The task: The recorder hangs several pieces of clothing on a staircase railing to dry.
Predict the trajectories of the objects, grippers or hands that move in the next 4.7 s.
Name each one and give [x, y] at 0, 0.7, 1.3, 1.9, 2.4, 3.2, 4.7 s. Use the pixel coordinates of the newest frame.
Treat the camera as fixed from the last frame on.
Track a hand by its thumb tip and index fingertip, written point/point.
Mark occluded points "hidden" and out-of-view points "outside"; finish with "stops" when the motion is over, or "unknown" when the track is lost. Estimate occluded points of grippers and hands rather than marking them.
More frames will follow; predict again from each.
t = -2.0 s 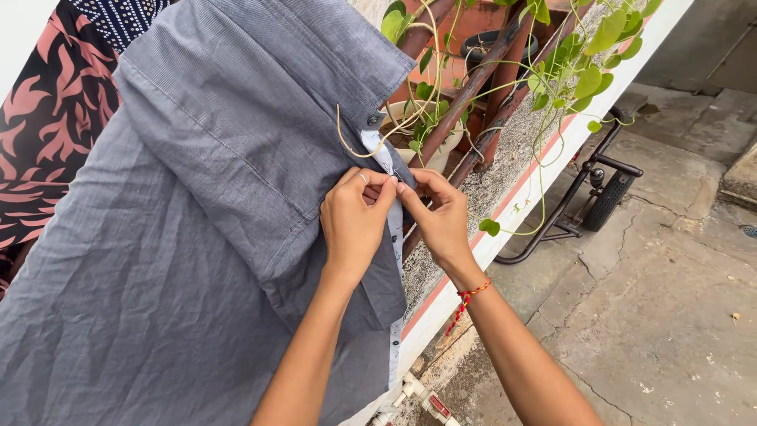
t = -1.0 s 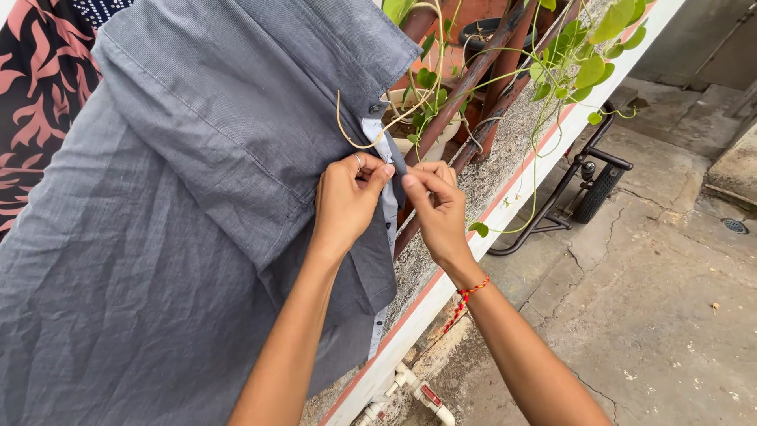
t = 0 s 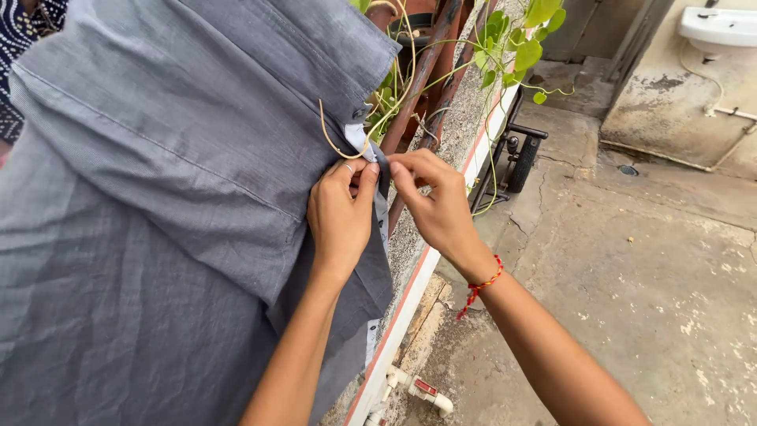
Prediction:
grey-blue button-up shirt: [189, 207] [210, 185] [189, 213] [198, 196] [200, 182] [209, 176] [218, 211]
left hand: [374, 163]/[371, 169] [381, 149]/[374, 163] [362, 148]/[369, 156] [374, 143]/[378, 143] [378, 159]/[381, 158] [404, 167]/[399, 157] [432, 236]/[422, 203]
right hand: [396, 168]/[390, 159] [379, 167]/[382, 156] [372, 159]/[375, 152] [381, 151]/[387, 141] [383, 167]/[390, 150] [408, 153]/[404, 159] [453, 154]/[460, 148]

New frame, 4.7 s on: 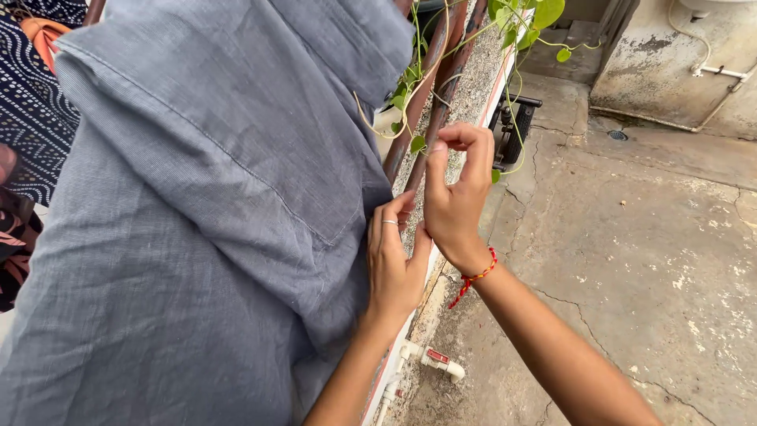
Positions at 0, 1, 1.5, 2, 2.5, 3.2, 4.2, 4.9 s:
grey-blue button-up shirt: [207, 213] [193, 243] [202, 232] [199, 173] [213, 63] [211, 27] [215, 56] [193, 79]
left hand: [423, 225]/[411, 193] [337, 144]/[323, 126] [215, 37]/outside [166, 16]/[208, 19] outside outside outside outside
right hand: [439, 143]/[445, 136] [336, 148]/[344, 157] [283, 60]/[313, 17] [238, 11]/[243, 16] outside outside outside outside

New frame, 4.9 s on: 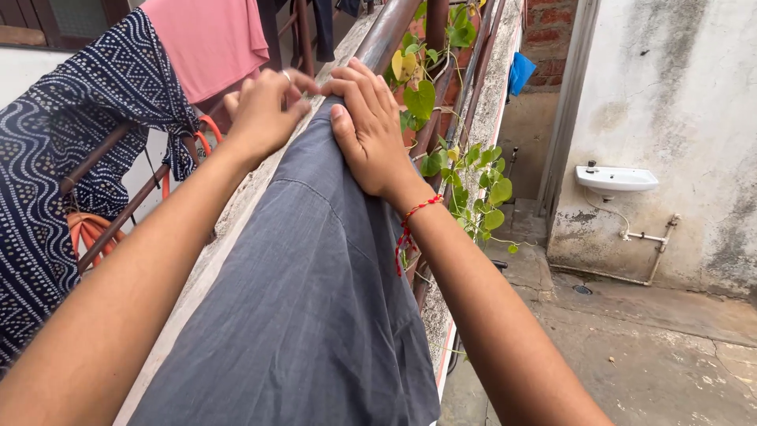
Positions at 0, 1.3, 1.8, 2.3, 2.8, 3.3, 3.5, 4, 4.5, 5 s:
grey-blue button-up shirt: [302, 296] [238, 342] [165, 391] [118, 395] [112, 416] outside outside outside outside outside
left hand: [320, 107]/[317, 95] [451, 303]/[436, 302] [369, 349]/[356, 347] [329, 367]/[324, 365] [351, 403]/[341, 409] outside outside outside outside outside
right hand: [339, 113]/[329, 90] [410, 284]/[406, 290] [392, 295]/[384, 316] [376, 408]/[377, 403] [316, 379]/[302, 363] [199, 387]/[186, 386] [165, 411]/[154, 415] [165, 394]/[164, 410] outside [219, 382]/[219, 361]

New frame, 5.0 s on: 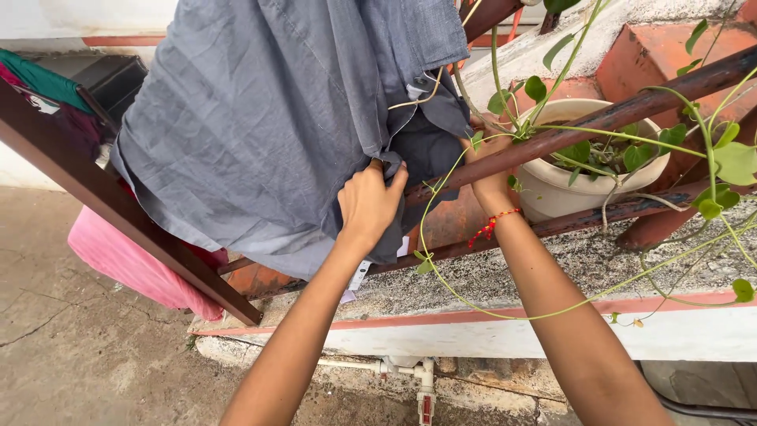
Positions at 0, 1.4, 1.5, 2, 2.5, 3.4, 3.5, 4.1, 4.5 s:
grey-blue button-up shirt: [290, 130] [268, 130] [270, 132] [262, 125] [269, 117] [269, 107] [273, 110] [276, 109] [272, 118]
left hand: [404, 164]/[384, 176] [413, 118]/[389, 136] [415, 119]/[393, 134] [398, 125]/[373, 147] [389, 143]/[366, 170] [409, 152]/[378, 174] [410, 152]/[377, 178] [402, 159]/[383, 168] [416, 140]/[386, 163]
right hand: [456, 129]/[471, 116] [447, 93]/[434, 88] [444, 77]/[420, 82] [438, 103]/[443, 71] [413, 106]/[403, 111] [420, 101]/[413, 101] [442, 56]/[432, 65] [444, 43]/[454, 30] [431, 115]/[417, 108]

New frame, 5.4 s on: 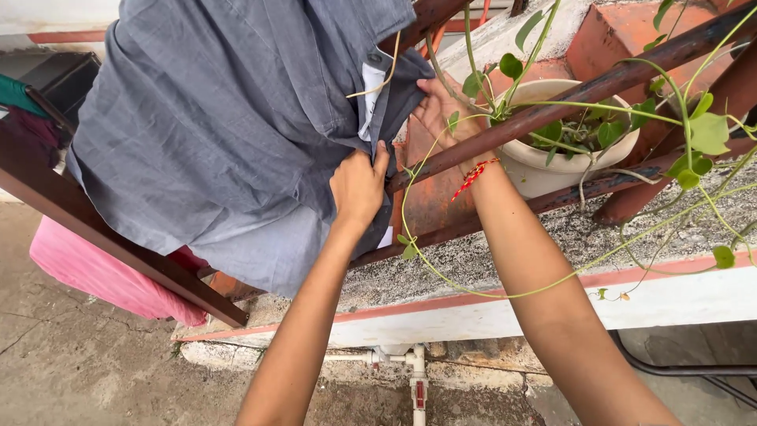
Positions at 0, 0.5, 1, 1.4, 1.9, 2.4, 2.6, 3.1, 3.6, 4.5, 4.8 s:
grey-blue button-up shirt: [242, 136] [255, 131] [255, 119] [260, 115] [272, 121] [273, 115] [276, 108] [264, 108] [272, 131] [272, 131] [249, 131]
left hand: [383, 144]/[370, 165] [386, 144]/[374, 167] [390, 146]/[374, 167] [430, 183]/[413, 191] [454, 154]/[447, 138] [433, 117]/[443, 123] [432, 106]/[442, 111] [477, 146]/[476, 133] [309, 249]/[304, 247] [178, 154]/[140, 139] [248, 64]/[197, 0]
right hand: [422, 82]/[416, 75] [474, 67]/[473, 82] [400, 104]/[392, 107] [479, 119]/[474, 115] [504, 134]/[482, 134] [462, 164]/[470, 132] [462, 162]/[472, 132] [484, 187]/[483, 176] [389, 246]/[388, 247] [278, 60]/[279, 18] outside

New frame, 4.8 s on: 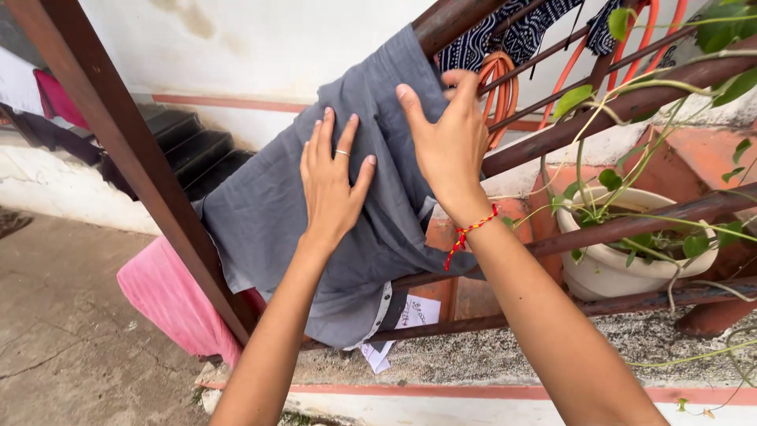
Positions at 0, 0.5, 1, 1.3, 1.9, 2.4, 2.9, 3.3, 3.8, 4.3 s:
grey-blue button-up shirt: [337, 201] [360, 192] [371, 192] [396, 194] [386, 184] [326, 259] stops
white bag with pink print: [405, 322] [405, 322] [405, 322] [405, 322] [405, 322] [405, 322] [405, 322] [405, 322] [425, 368] outside
left hand: [370, 160]/[351, 117] [387, 118]/[355, 72] outside outside [602, 48]/outside [460, 347]/[450, 335] outside/[384, 414] [397, 413]/[381, 403] [404, 424]/outside outside
right hand: [406, 89]/[449, 79] outside outside outside [639, 42]/outside [468, 367]/[470, 355] outside outside outside outside

